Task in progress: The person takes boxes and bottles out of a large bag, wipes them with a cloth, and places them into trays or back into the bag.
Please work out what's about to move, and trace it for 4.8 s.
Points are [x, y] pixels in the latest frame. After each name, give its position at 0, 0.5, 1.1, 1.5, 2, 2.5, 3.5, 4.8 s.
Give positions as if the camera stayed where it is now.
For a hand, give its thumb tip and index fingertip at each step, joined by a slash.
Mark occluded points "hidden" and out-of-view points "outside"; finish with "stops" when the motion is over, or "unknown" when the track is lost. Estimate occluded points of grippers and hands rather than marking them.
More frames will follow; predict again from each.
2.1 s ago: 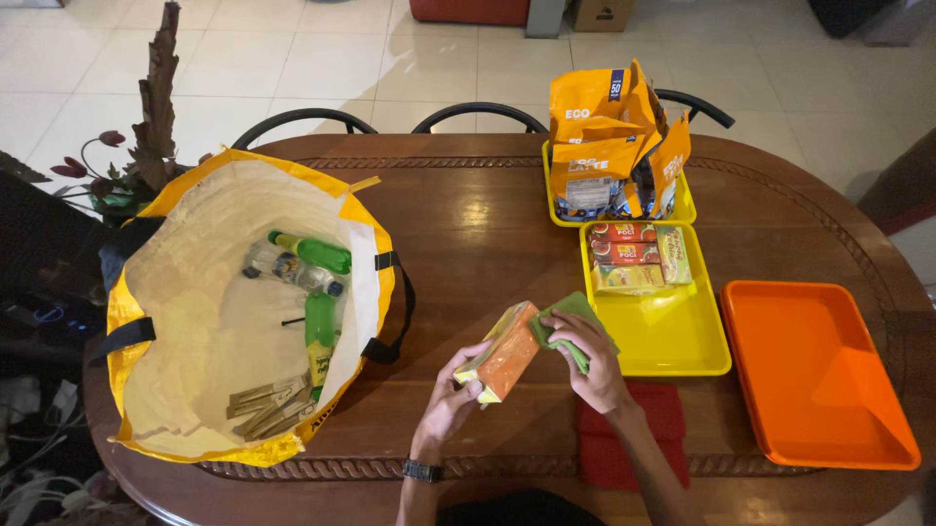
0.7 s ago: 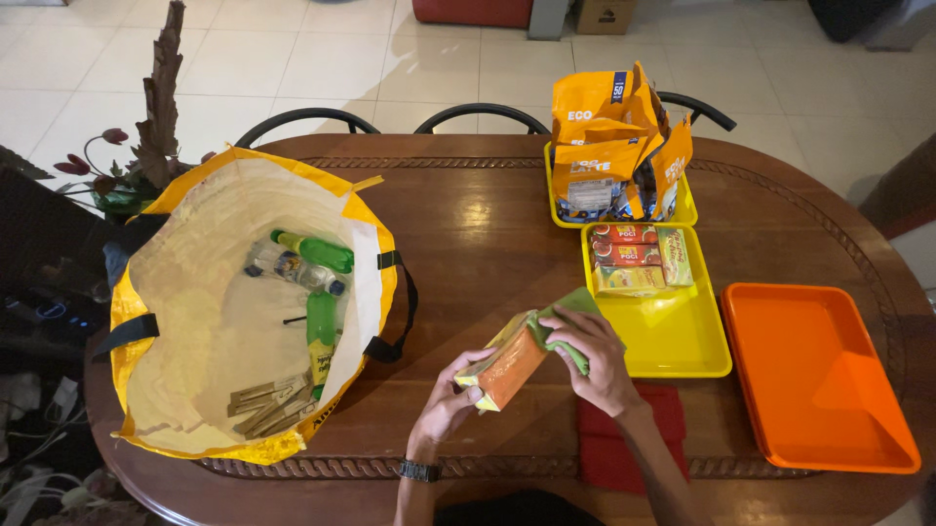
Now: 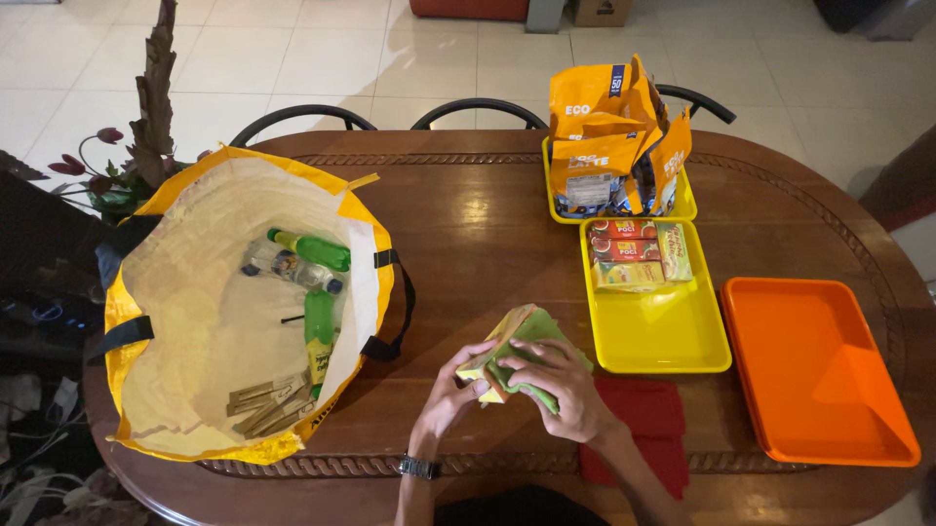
yellow and orange tea box: [497, 352] [502, 347] [504, 359] [505, 357] [507, 331] [495, 329] [492, 339] [491, 348]
green cloth: [538, 351] [532, 353] [564, 318] [563, 326] [530, 359] [524, 354] [546, 339] [542, 345]
left hand: [490, 387]/[494, 346] [498, 385]/[498, 347] [490, 391]/[496, 352] [495, 392]/[499, 351] [478, 356]/[494, 334] [477, 365]/[477, 315] [499, 368]/[476, 327] [499, 366]/[489, 327]
right hand: [521, 386]/[515, 382] [517, 390]/[513, 385] [552, 346]/[546, 338] [549, 344]/[545, 329] [515, 385]/[515, 365] [511, 385]/[506, 372] [538, 363]/[532, 342] [527, 376]/[514, 362]

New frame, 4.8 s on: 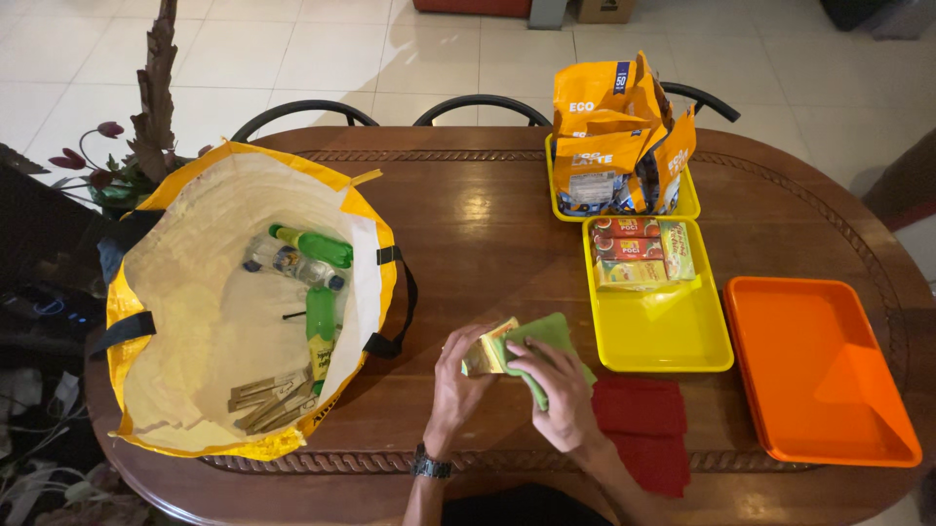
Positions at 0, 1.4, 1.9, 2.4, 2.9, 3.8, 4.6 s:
yellow and orange tea box: [490, 351] [476, 342] [469, 336] [479, 342] [469, 334] [469, 338] [491, 334]
green cloth: [541, 348] [529, 345] [519, 360] [535, 343] [515, 364] [524, 342] [524, 397]
left hand: [498, 369]/[488, 329] [473, 347]/[437, 336] [473, 346]/[439, 333] [480, 350]/[444, 326] [463, 342]/[436, 332] [479, 349]/[442, 332] [503, 368]/[473, 324]
right hand: [526, 379]/[513, 364] [524, 372]/[522, 339] [509, 400]/[488, 372] [529, 369]/[534, 328] [516, 405]/[497, 369] [519, 376]/[515, 333] [504, 425]/[500, 386]

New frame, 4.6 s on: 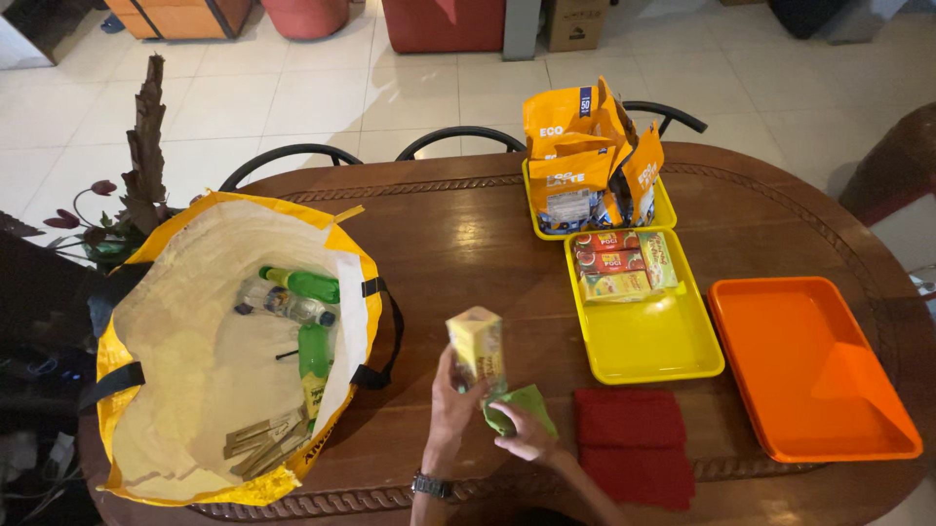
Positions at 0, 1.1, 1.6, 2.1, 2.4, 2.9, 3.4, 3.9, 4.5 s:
yellow and orange tea box: [477, 351] [588, 324] [612, 274] [606, 238] stops
left hand: [490, 384]/[458, 342] [565, 350]/[540, 311] [586, 300]/[575, 270] [584, 261]/[572, 232] [588, 259]/[574, 230] [588, 265]/[572, 233] [575, 296]/[569, 266] [587, 249]/[571, 234] [586, 244]/[571, 231]
right hand: [500, 442]/[492, 402] [627, 330]/[628, 319] [642, 282]/[643, 273] [633, 239]/[630, 233] [636, 234]/[630, 228] [635, 238]/[632, 232] [672, 266]/[676, 251] [640, 250]/[643, 245] [633, 248]/[631, 241]

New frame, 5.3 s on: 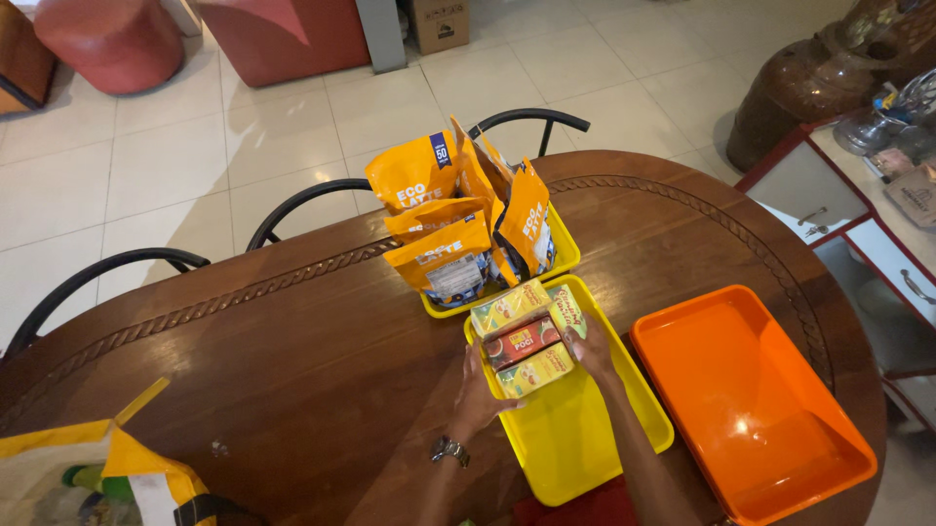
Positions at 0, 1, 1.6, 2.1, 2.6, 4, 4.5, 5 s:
large yellow tote bag: [88, 482] [88, 482] [88, 482] [88, 482] [88, 482] outside outside outside
left hand: [523, 404]/[477, 337] [516, 401]/[469, 338] [493, 396]/[460, 362] outside outside outside outside outside
right hand: [567, 327]/[573, 311] [561, 379]/[577, 313] [570, 358]/[580, 318] [459, 426]/[453, 387] outside outside outside outside

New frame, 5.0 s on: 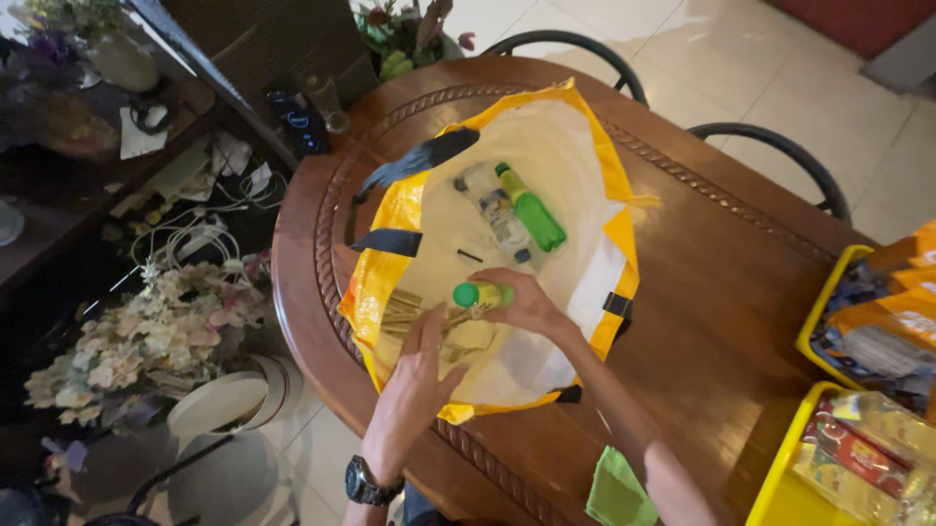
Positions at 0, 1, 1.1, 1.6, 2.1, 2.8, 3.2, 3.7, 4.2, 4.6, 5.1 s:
green cloth: [620, 491] [620, 491] [620, 491] [604, 478] [627, 437] [738, 485] [726, 514] [723, 516] [671, 486] [663, 481] [657, 492]
green Nipis Madu bottle: [486, 297] [591, 384] [603, 400] [635, 453] [658, 492] outside outside outside [650, 497] [637, 504] [637, 512]
left hand: [466, 371]/[448, 306] [593, 384]/[604, 356] [631, 432]/[650, 388] [679, 485]/[676, 438] outside/[708, 441] outside/[733, 518] outside outside outside/[699, 477] outside/[697, 496] outside/[697, 524]
right hand: [485, 320]/[474, 279] [580, 455]/[575, 407] [601, 479]/[579, 439] outside/[604, 471] [644, 474]/[648, 463] outside outside outside outside outside outside/[750, 516]

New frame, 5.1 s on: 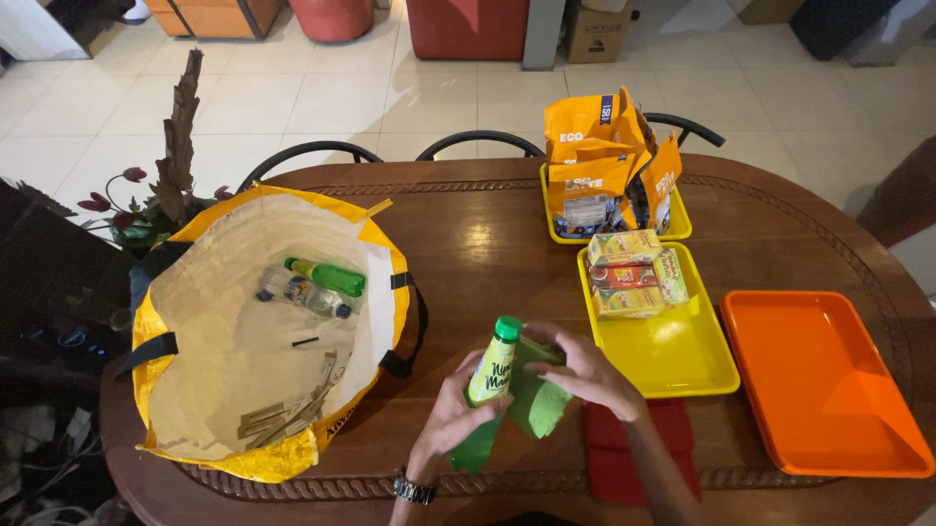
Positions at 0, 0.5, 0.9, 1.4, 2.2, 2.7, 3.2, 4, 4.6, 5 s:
green cloth: [538, 386] [544, 372] [555, 336] [555, 340] [556, 339] [553, 334] [558, 339] stops
green Nipis Madu bottle: [487, 394] [484, 390] [493, 409] [496, 412] [505, 422] [503, 406] [501, 403] stops
left hand: [508, 403]/[505, 364] [499, 399]/[498, 345] [507, 416]/[503, 365] [510, 414]/[504, 364] [511, 415]/[520, 360] [529, 404]/[510, 364] [520, 399]/[513, 354] stops
right hand: [534, 372]/[530, 334] [543, 366]/[533, 341] [553, 355]/[545, 335] [543, 363]/[528, 317] [548, 354]/[532, 321] [540, 350]/[530, 319] [544, 350]/[534, 312] [546, 352]/[536, 320] [547, 349]/[532, 312] [546, 353]/[533, 309]

